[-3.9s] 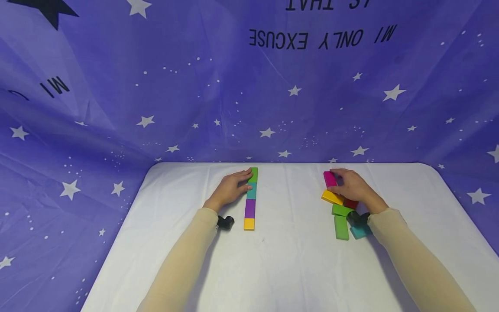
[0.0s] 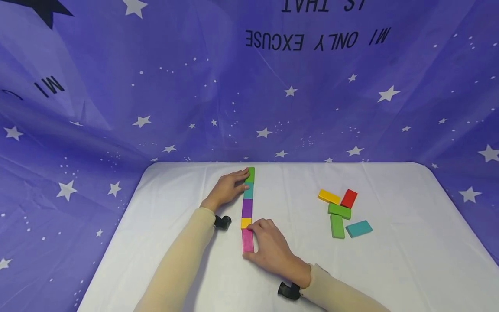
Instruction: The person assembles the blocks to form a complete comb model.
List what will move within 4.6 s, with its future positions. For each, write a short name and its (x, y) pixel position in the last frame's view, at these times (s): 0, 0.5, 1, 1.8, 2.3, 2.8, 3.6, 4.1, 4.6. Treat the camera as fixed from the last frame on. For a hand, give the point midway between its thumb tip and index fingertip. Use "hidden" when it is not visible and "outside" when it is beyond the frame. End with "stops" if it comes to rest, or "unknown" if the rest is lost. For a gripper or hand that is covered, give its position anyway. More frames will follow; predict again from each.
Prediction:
right hand: (244, 243) (243, 244) (241, 245) (242, 243) (266, 220) (296, 199) (326, 190) (327, 194) (323, 188)

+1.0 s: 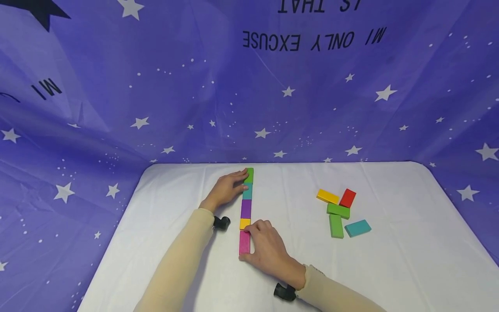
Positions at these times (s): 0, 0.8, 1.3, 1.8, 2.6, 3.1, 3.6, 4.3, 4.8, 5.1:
right hand: (240, 245) (241, 243) (264, 220) (294, 199) (324, 189) (326, 193) (322, 188) (320, 192) stops

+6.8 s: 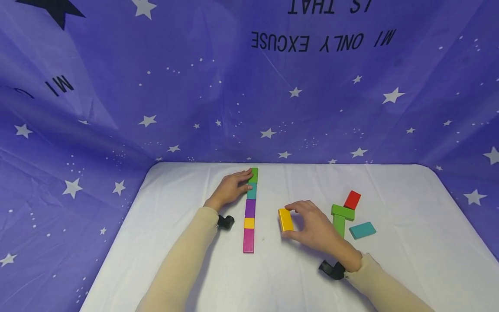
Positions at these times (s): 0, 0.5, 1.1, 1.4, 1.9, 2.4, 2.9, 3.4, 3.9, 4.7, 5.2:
long yellow block: (286, 220) (271, 236) (257, 253) (252, 259) (248, 265) stops
right hand: (283, 223) (268, 239) (253, 256) (248, 262) (245, 270) (244, 270) (245, 271) (246, 272) (258, 247) (322, 197) (343, 189)

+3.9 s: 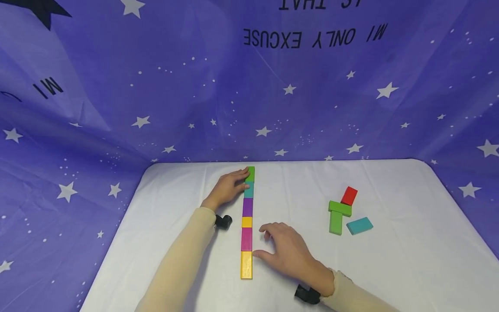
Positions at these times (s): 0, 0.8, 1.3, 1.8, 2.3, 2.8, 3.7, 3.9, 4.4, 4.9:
red block: (349, 196) (349, 196) (349, 196) (349, 196) (349, 196) (348, 192) (347, 190) (346, 186) (334, 181) (319, 178)
right hand: (256, 245) (319, 194) (339, 185) (347, 187) (349, 195) (349, 193) (348, 190) (346, 187) (335, 181) (320, 178)

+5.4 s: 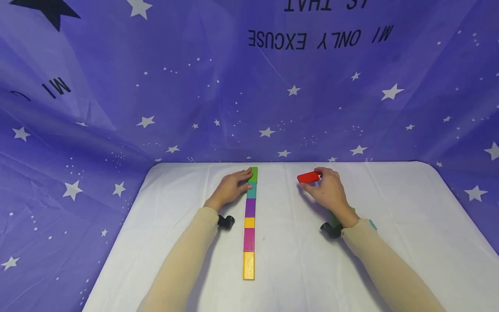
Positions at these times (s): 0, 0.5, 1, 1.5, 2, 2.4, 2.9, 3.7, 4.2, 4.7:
red block: (308, 178) (295, 175) (282, 172) (273, 170) (268, 170) stops
right hand: (309, 178) (294, 175) (281, 172) (272, 170) (267, 170) (268, 169) (267, 169) (269, 170) (280, 167) (300, 169)

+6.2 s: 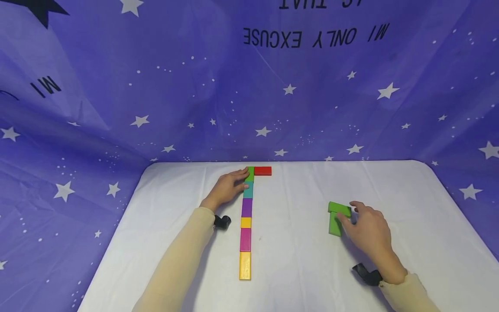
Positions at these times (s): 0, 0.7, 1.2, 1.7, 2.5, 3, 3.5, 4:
green block: (339, 210) (335, 205) (335, 204) (334, 204) (314, 193) (297, 190) (287, 186) (278, 186)
right hand: (345, 211) (337, 207) (335, 205) (335, 205) (315, 194) (297, 191) (286, 188) (276, 187)

